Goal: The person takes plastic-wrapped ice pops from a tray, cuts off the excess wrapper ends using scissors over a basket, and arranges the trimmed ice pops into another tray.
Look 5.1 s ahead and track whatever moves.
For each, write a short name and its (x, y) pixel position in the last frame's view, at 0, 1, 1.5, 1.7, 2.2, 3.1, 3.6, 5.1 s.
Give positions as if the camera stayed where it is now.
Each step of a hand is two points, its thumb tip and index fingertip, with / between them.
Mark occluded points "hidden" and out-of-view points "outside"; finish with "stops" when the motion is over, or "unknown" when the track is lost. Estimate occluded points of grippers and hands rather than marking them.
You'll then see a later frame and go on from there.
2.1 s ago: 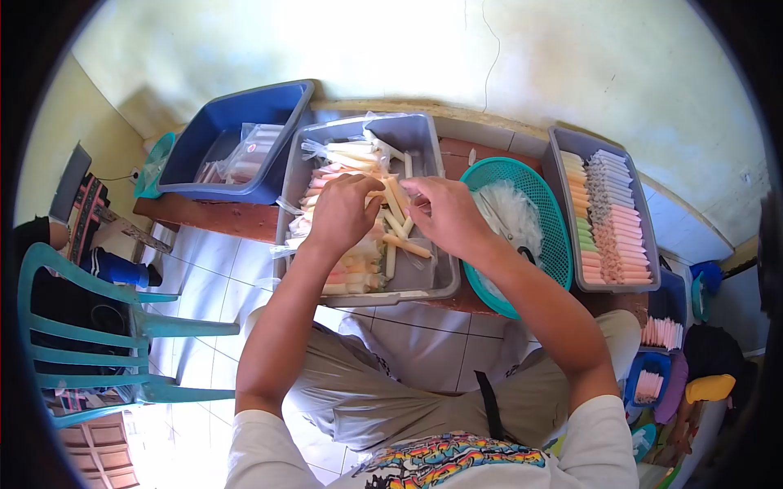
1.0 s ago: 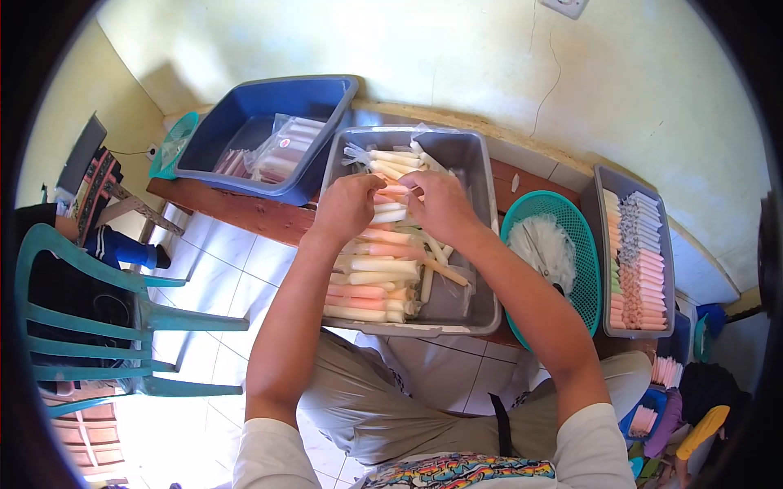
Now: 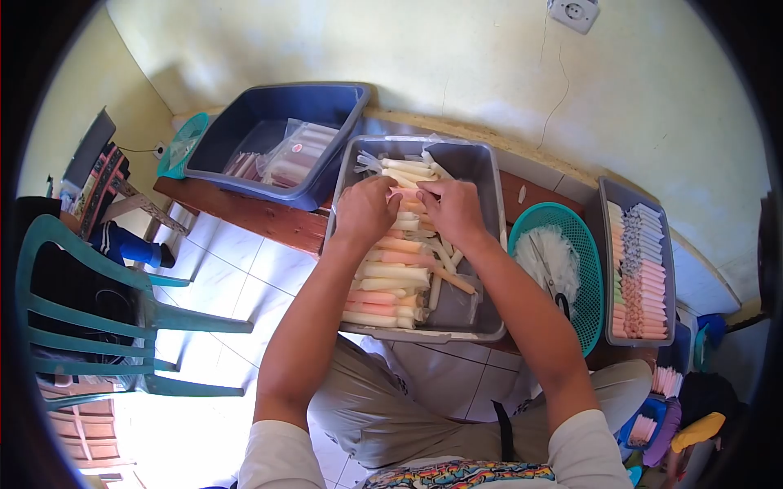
pink ice pop: (406, 192) (526, 220) (564, 245) (565, 246) (562, 251) (557, 224) (552, 237) (550, 249)
black-handled scissors: (551, 281) (551, 281) (551, 281) (551, 281) (549, 290) (578, 286) (584, 289) (578, 296)
left hand: (396, 195)/(391, 184) (517, 215)/(513, 193) (556, 248)/(553, 218) (557, 251)/(557, 224) (558, 260)/(564, 233) (550, 230)/(563, 207) (537, 245)/(555, 230) (533, 251)/(554, 244)
right hand: (418, 194)/(419, 184) (525, 250)/(536, 205) (563, 270)/(579, 230) (564, 278)/(579, 235) (545, 319)/(557, 283) (566, 325)/(583, 278) (569, 331)/(587, 276) (566, 332)/(576, 281)

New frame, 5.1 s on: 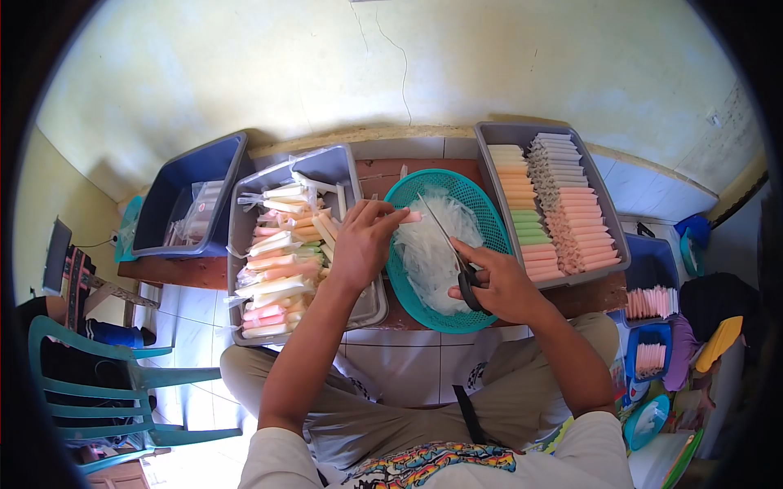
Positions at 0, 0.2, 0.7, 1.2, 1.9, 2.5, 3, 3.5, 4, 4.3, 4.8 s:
pink ice pop: (406, 218) (408, 217) (414, 216) (418, 219) (480, 207) (551, 219) (550, 257) (549, 265) stops
left hand: (392, 225)/(409, 211) (395, 227)/(410, 212) (398, 227)/(411, 208) (406, 228)/(416, 210) (474, 220)/(480, 196) (542, 224)/(539, 198) (534, 256)/(535, 252) (530, 266)/(527, 269) (527, 267)/(526, 269) (530, 266)/(530, 268) (530, 258)/(538, 249)
right hand: (447, 295)/(451, 239) (447, 292)/(454, 237) (439, 284)/(447, 238) (452, 285)/(445, 245) (481, 251)/(488, 222) (559, 234)/(560, 222) (563, 257)/(561, 251) (561, 267)/(556, 261) (562, 266)/(556, 259) (562, 264)/(557, 256) (559, 254)/(557, 240)

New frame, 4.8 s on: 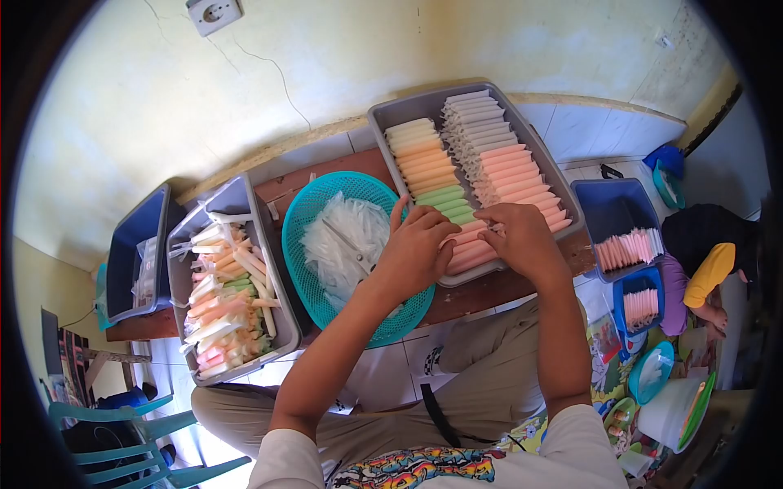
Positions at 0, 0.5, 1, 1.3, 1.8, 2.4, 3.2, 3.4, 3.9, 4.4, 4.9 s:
pink ice pop: hidden hidden hidden hidden hidden (208, 271) (203, 263) (196, 261) (186, 259) (233, 265) (290, 261)
left hand: (447, 247)/(456, 235) (365, 246)/(367, 223) (238, 268)/(232, 252) (192, 271)/(187, 261) (181, 261)/(181, 250) (199, 260)/(201, 256) (203, 259)/(202, 255) (200, 258)/(194, 255) (195, 257)/(191, 251) (242, 268)/(239, 252) (295, 269)/(298, 249)
right hand: (484, 234)/(481, 218) (405, 240)/(392, 209) (264, 269)/(244, 242) (207, 271)/(193, 251) (189, 253)/(184, 241) (205, 254)/(202, 252) (206, 254)/(212, 254) (200, 249)/(202, 248) (198, 243)/(199, 240) (258, 240)/(261, 233) (326, 236)/(323, 228)

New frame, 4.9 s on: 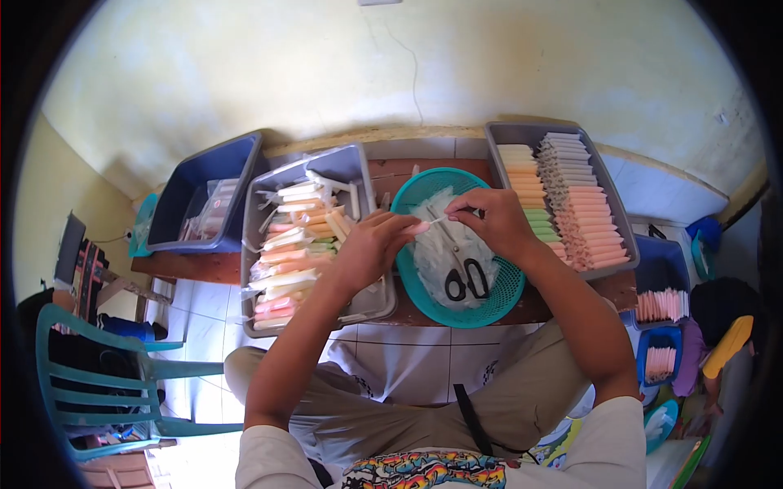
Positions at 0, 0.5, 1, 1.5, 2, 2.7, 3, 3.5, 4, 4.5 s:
pink ice pop: (415, 229) (419, 230) (418, 228) (410, 222) (410, 222) (395, 212) (386, 206) (402, 213) stops
left hand: (414, 238)/(423, 220) (414, 242)/(427, 223) (411, 241)/(425, 221) (405, 234)/(416, 216) (404, 234)/(415, 214) (392, 225)/(402, 207) (382, 218)/(389, 202) (391, 223)/(400, 210) (392, 228)/(406, 213) (391, 229)/(406, 216)
right hand: (453, 216)/(451, 208) (461, 221)/(456, 212) (467, 217)/(464, 207) (463, 239)/(465, 217) (454, 287)/(460, 243) (464, 283)/(460, 237) (457, 287)/(457, 223) (444, 294)/(444, 227) (444, 292)/(443, 226) (448, 296)/(442, 233)

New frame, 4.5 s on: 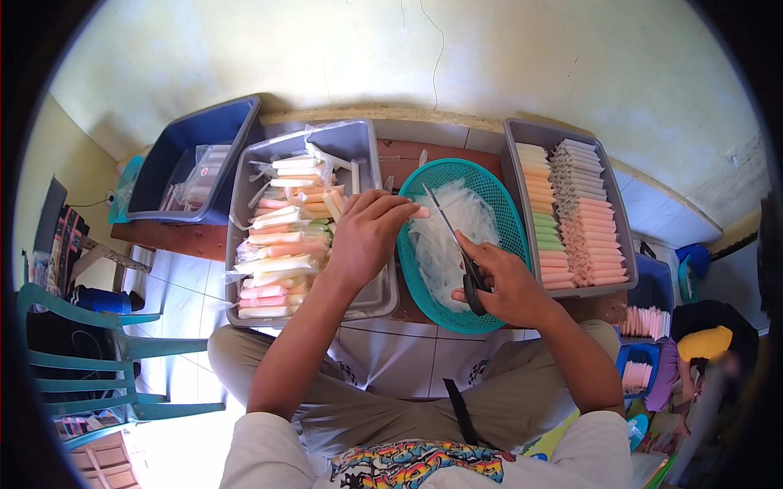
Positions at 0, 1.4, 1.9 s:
pink ice pop: (417, 213) (426, 212) (436, 220)
left hand: (402, 222)/(420, 209) (414, 223)/(429, 203) (428, 230)/(445, 210)
right hand: (455, 300)/(456, 232) (454, 282)/(461, 230) (462, 284)/(459, 234)

